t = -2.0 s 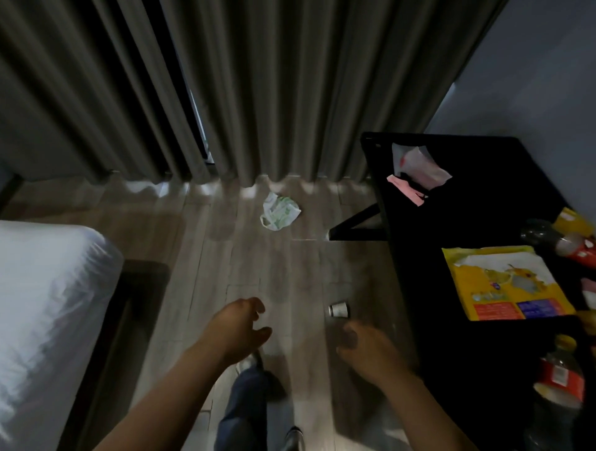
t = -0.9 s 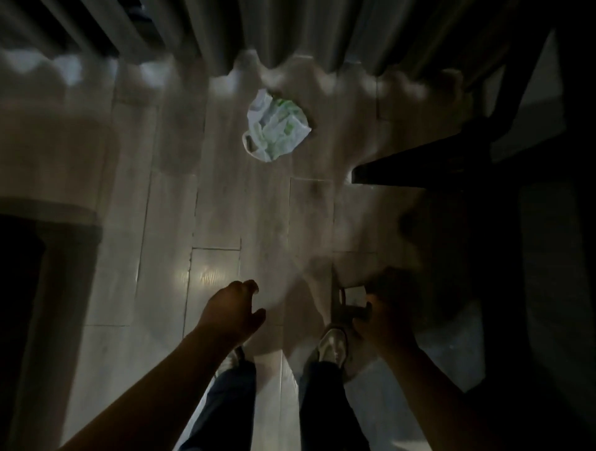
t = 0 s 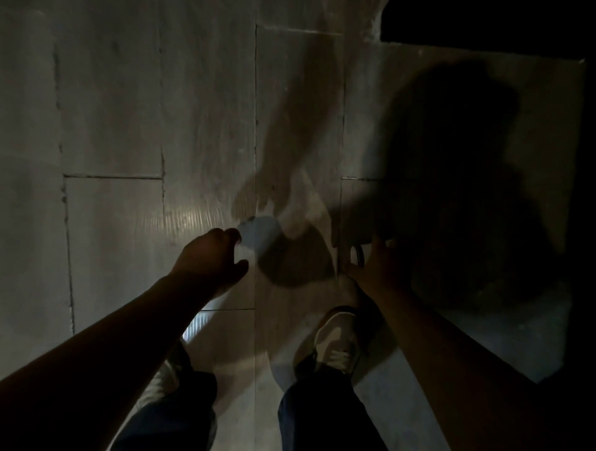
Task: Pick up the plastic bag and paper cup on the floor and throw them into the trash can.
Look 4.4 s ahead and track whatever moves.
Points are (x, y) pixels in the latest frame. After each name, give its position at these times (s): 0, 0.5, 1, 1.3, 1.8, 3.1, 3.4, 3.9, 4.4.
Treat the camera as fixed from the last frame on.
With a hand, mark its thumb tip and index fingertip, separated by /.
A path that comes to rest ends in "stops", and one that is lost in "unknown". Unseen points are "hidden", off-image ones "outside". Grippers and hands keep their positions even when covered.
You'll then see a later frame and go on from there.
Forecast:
white paper cup with brown stripes: (367, 255) (362, 248) (261, 121) outside outside outside hidden hidden hidden
left hand: (250, 257)/(241, 231) (238, 250)/(228, 218) outside outside outside outside unknown
right hand: (343, 261)/(375, 232) (342, 259)/(375, 216) (224, 75)/(310, 50) outside outside outside unknown

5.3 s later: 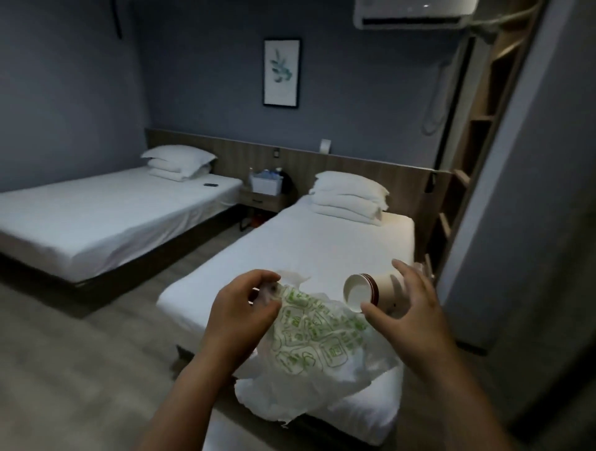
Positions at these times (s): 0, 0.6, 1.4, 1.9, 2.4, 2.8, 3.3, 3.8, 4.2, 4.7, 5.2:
white paper cup with brown stripes: (372, 293) (80, 244) outside outside outside outside outside outside outside outside outside
white plastic bag with green print: (312, 349) outside outside outside outside outside outside outside outside outside outside
left hand: (278, 298)/(282, 280) outside outside outside outside outside outside outside outside outside outside
right hand: (362, 303)/(391, 256) (65, 261)/(94, 211) outside outside outside outside outside outside outside outside outside

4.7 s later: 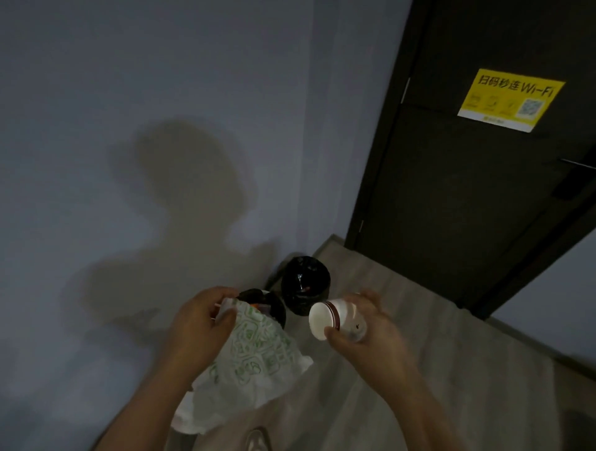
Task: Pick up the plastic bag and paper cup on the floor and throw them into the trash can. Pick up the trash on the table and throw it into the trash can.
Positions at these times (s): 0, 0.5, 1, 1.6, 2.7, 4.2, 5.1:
white paper cup with brown stripes: (335, 320) (310, 244) (301, 234) (287, 280) hidden hidden hidden
white plastic bag with green print: (247, 361) (250, 247) (259, 240) (253, 283) (247, 319) (256, 225) hidden
left hand: (233, 310)/(240, 295) (242, 240)/(245, 233) (250, 246)/(249, 238) (253, 296)/(248, 290) (249, 328)/(246, 325) (145, 236)/(121, 228) unknown
right hand: (325, 330)/(340, 292) (304, 249)/(313, 228) (297, 238)/(301, 225) (283, 283)/(288, 273) (255, 324)/(255, 318) (174, 187)/(150, 180) unknown

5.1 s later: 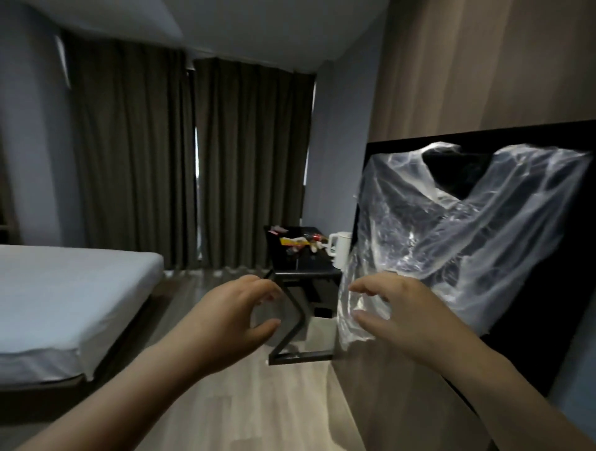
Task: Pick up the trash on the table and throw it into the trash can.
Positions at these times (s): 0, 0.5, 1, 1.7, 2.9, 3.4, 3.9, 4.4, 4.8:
left hand: (285, 320)/(290, 292) (290, 259)/(290, 245) (287, 238)/(288, 229) (254, 214)/(256, 208) (251, 207)/(253, 204) (256, 214)/(259, 213) (268, 219)/(271, 219) (275, 222)/(277, 222) (279, 224)/(283, 224)
right hand: (350, 312)/(344, 287) (329, 254)/(325, 243) (317, 235)/(315, 228) (273, 214)/(273, 209) (266, 212)/(269, 210) (272, 220)/(275, 219) (284, 227)/(286, 226) (285, 229)/(287, 229) (286, 229)/(290, 231)

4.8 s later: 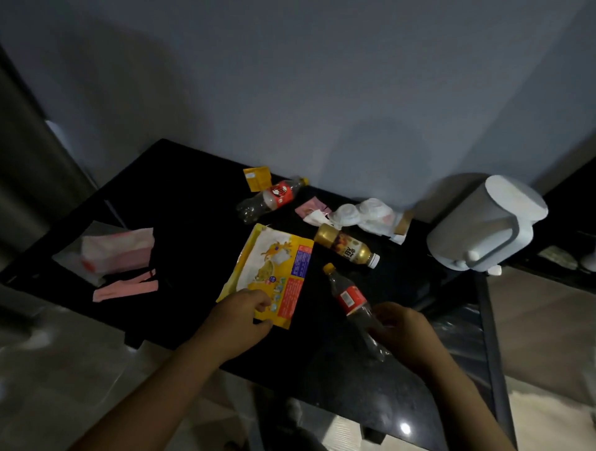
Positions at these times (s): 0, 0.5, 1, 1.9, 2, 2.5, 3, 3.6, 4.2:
clear bottle with red label and yellow cap: (356, 310) (356, 310) (353, 308) (344, 311) (342, 311) (335, 305) (328, 298) (303, 285) (241, 280)
large yellow snack bag: (269, 274) (269, 274) (269, 274) (271, 281) (271, 283) (272, 286) (266, 294) (241, 292) (239, 305)
left hand: (274, 314)/(272, 295) (266, 276)/(264, 264) (261, 273)/(252, 260) (261, 270)/(245, 252) (262, 271)/(242, 251) (258, 275)/(241, 253) (252, 280)/(235, 259) (225, 277)/(224, 270) (148, 284)/(143, 264)
right hand: (367, 326)/(368, 311) (346, 286)/(349, 273) (338, 295)/(354, 274) (330, 297)/(347, 277) (329, 294)/(342, 278) (320, 290)/(335, 272) (316, 291)/(330, 272) (295, 286)/(303, 260) (226, 283)/(234, 258)

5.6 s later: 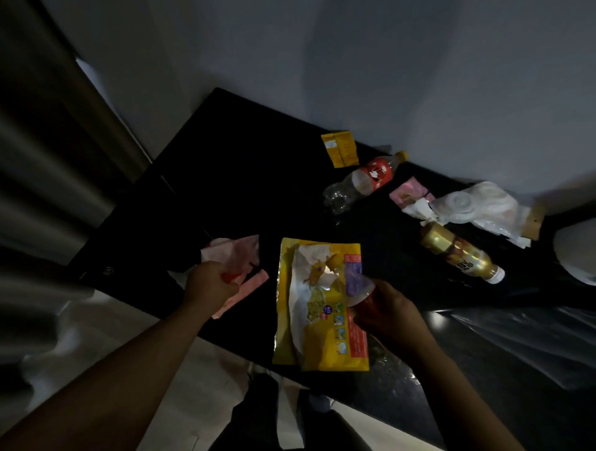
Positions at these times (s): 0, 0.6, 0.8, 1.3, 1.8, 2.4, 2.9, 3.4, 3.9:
clear bottle with red label and yellow cap: (366, 307) (390, 315) (394, 315) (407, 325) (417, 332) (430, 344) (440, 347) (477, 376) outside
large yellow snack bag: (322, 304) (322, 304) (322, 304) (322, 304) (322, 304) (333, 307) (334, 306) (354, 278) (556, 396)
pink and clear plastic wrappers: (228, 265) (238, 269) (241, 265) (293, 290) (294, 282) (300, 284) (313, 292) (328, 259) (566, 364)
left hand: (238, 284)/(233, 280) (252, 294)/(240, 284) (255, 291)/(246, 280) (320, 282)/(302, 303) (337, 315)/(298, 259) (327, 312)/(293, 264) (328, 303)/(315, 252) (346, 275)/(325, 242) (594, 408)/outside
right hand: (353, 316)/(362, 284) (375, 324)/(387, 290) (383, 328)/(393, 293) (393, 335)/(405, 299) (404, 343)/(417, 305) (415, 354)/(429, 316) (424, 356)/(437, 317) (448, 354)/(492, 337) outside

